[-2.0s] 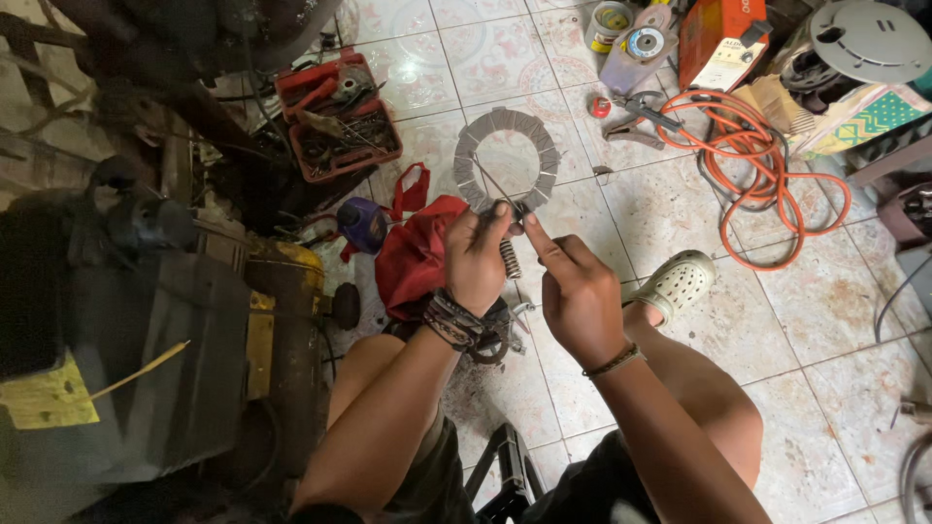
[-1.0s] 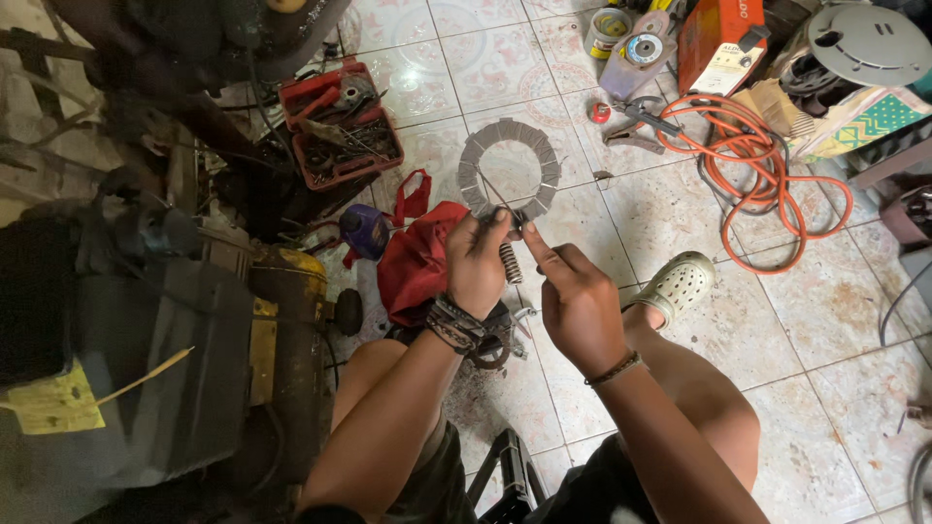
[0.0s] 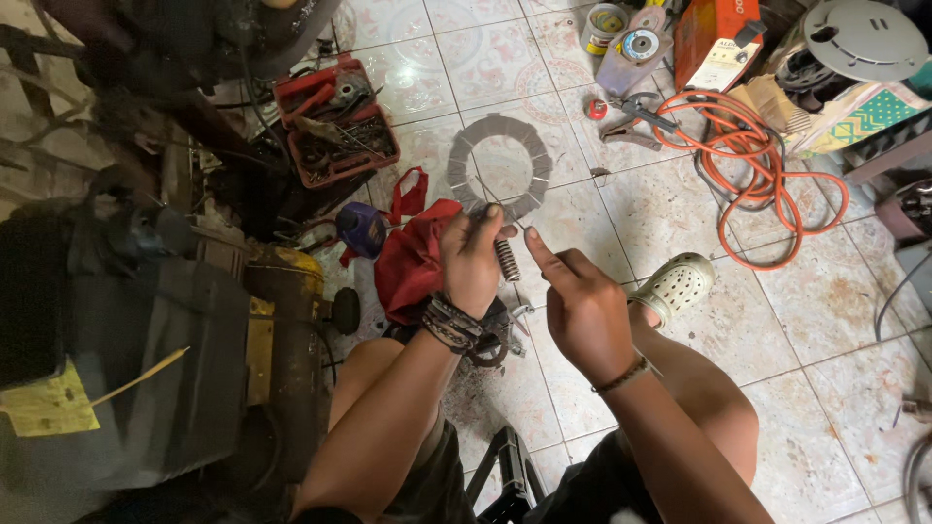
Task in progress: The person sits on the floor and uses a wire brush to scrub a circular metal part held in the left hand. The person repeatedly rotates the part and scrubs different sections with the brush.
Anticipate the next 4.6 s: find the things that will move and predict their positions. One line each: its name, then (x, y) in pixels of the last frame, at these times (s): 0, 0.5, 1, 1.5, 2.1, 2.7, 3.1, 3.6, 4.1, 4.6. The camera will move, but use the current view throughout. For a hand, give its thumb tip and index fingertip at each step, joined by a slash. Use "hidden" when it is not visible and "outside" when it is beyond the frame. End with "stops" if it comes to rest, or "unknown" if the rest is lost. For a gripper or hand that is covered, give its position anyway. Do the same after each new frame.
grey ring-shaped clutch plate: (499, 166) (500, 170) (479, 162) (486, 165) (450, 144) (527, 175) (533, 202) (449, 169) (439, 167) (407, 169)
grey and orange hacksaw blade: (548, 252) (545, 247) (565, 275) (557, 269) (593, 258) (621, 212) (594, 204) (526, 218) (509, 225) (502, 236)
left hand: (496, 209)/(502, 226) (499, 212)/(507, 231) (478, 203)/(489, 225) (484, 209)/(489, 240) (450, 198)/(456, 225) (517, 237)/(517, 246) (532, 245)/(533, 250) (471, 201)/(488, 217) (466, 195)/(489, 215) (435, 192)/(457, 205)
right hand: (566, 280)/(528, 237) (564, 277)/(528, 232) (572, 290)/(533, 249) (567, 285)/(527, 242) (602, 280)/(569, 236) (608, 226)/(641, 180) (583, 211)/(609, 163) (537, 247)/(522, 195) (531, 257)/(507, 207) (522, 270)/(493, 218)

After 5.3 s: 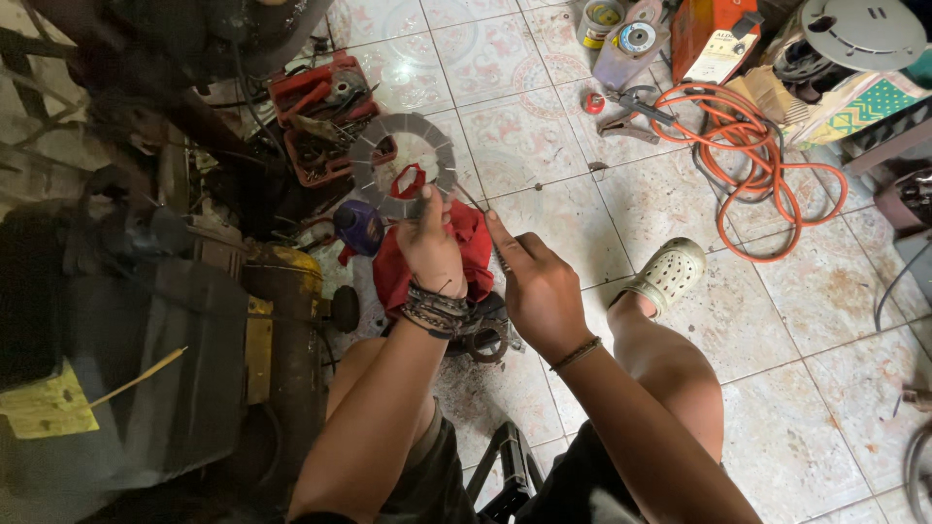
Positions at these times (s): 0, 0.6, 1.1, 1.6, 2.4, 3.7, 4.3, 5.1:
grey ring-shaped clutch plate: (403, 166) (419, 142) (540, 173) (524, 162) (496, 151) (481, 152) (444, 126) (507, 153)
grey and orange hacksaw blade: (498, 230) (550, 224) (586, 214) (567, 222) (524, 239) (510, 242) (540, 249) (567, 218)
left hand: (430, 181)/(454, 203) (434, 173)/(443, 193) (521, 216)/(529, 234) (503, 210)/(510, 231) (477, 199)/(487, 224) (471, 199)/(480, 224) (434, 185)/(446, 205) (493, 207)/(502, 226)
right hand: (522, 264)/(491, 216) (552, 241)/(545, 190) (576, 198)/(553, 200) (576, 204)/(540, 225) (525, 222)/(516, 268) (512, 225)/(505, 267) (540, 228)/(532, 277) (557, 202)/(539, 213)

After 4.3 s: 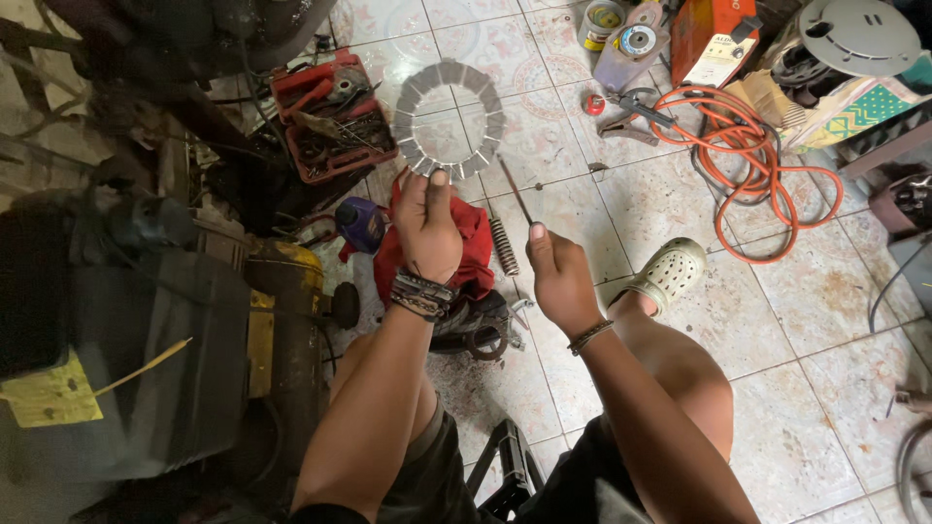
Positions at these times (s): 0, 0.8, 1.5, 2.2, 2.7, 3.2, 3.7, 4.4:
grey ring-shaped clutch plate: (449, 121) (511, 148) (497, 179) (479, 182) (475, 179) (479, 173) (461, 205) (501, 207)
grey and orange hacksaw blade: (542, 245) (569, 213) (564, 202) (545, 209) (539, 204) (544, 207) (562, 233) (571, 239)
left hand: (438, 179)/(450, 199) (496, 201)/(505, 221) (469, 190)/(498, 187) (420, 194)/(436, 186) (450, 175)/(460, 167) (486, 189)/(489, 187) (470, 219)/(478, 226) (521, 246)/(521, 238)
right hand: (543, 223)/(533, 272) (560, 197)/(542, 208) (542, 192)/(542, 208) (524, 194)/(521, 206) (521, 186)/(519, 197) (531, 179)/(529, 193) (556, 213)/(533, 210) (551, 225)/(547, 242)

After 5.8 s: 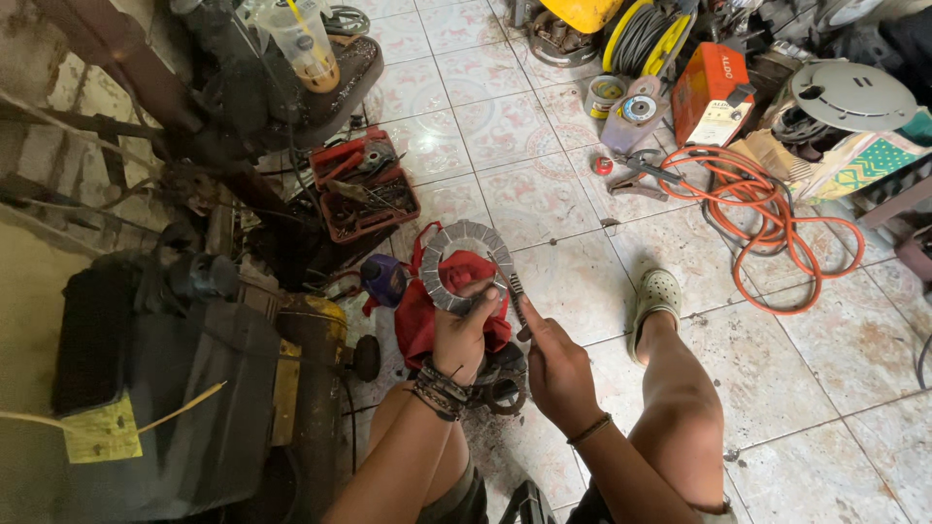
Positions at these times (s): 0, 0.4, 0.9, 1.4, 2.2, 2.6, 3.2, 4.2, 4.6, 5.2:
grey ring-shaped clutch plate: (466, 268) (464, 267) (460, 267) (456, 267) (468, 267) (458, 264) (460, 264) (449, 264) stops
left hand: (495, 286)/(492, 280) (493, 288)/(490, 283) (485, 290)/(487, 285) (482, 288)/(487, 283) (493, 286)/(496, 291) (484, 284)/(483, 281) (489, 286)/(487, 282) (477, 285)/(476, 286) stops

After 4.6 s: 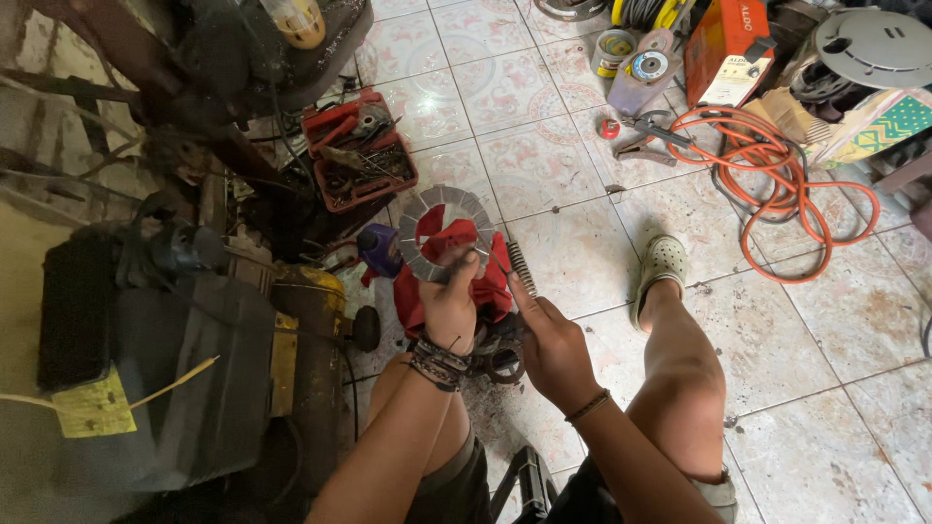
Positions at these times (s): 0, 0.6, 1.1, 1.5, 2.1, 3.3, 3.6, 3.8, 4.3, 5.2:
grey ring-shaped clutch plate: (444, 233) (448, 234) (462, 237) (453, 235) (464, 238) (454, 236) (448, 235) (463, 239) (446, 237) (448, 235)
left hand: (474, 255)/(472, 256) (478, 256)/(474, 252) (492, 253)/(483, 250) (481, 255)/(479, 255) (492, 255)/(492, 253) (486, 255)/(481, 254) (475, 253)/(473, 251) (489, 255)/(485, 250) (473, 254)/(475, 257) (477, 257)/(474, 254)

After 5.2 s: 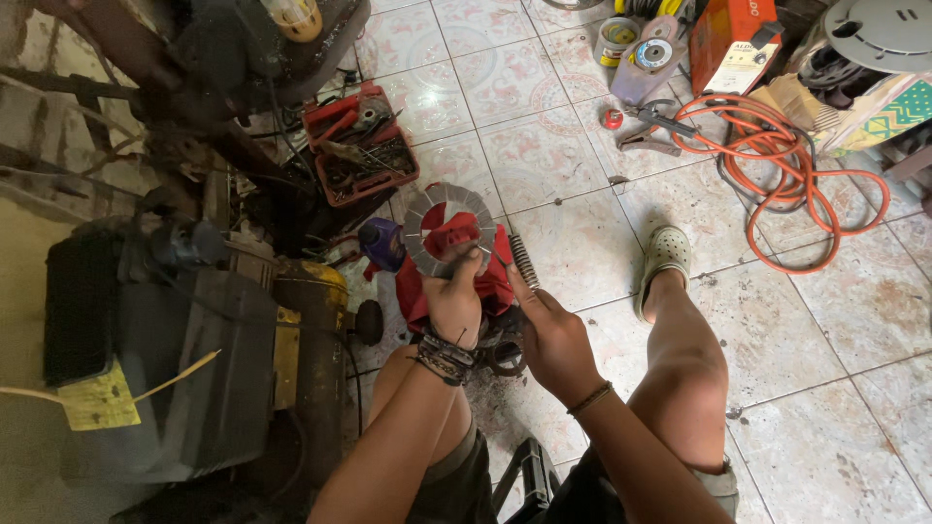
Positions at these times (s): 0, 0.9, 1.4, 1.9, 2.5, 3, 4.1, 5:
grey ring-shaped clutch plate: (449, 230) (453, 232) (464, 236) (474, 235) (455, 231) (464, 231) stops
left hand: (477, 251)/(474, 249) (479, 253)/(478, 249) (491, 253)/(487, 250) (504, 254)/(501, 254) (484, 252)/(482, 251) (491, 250)/(491, 251) stops

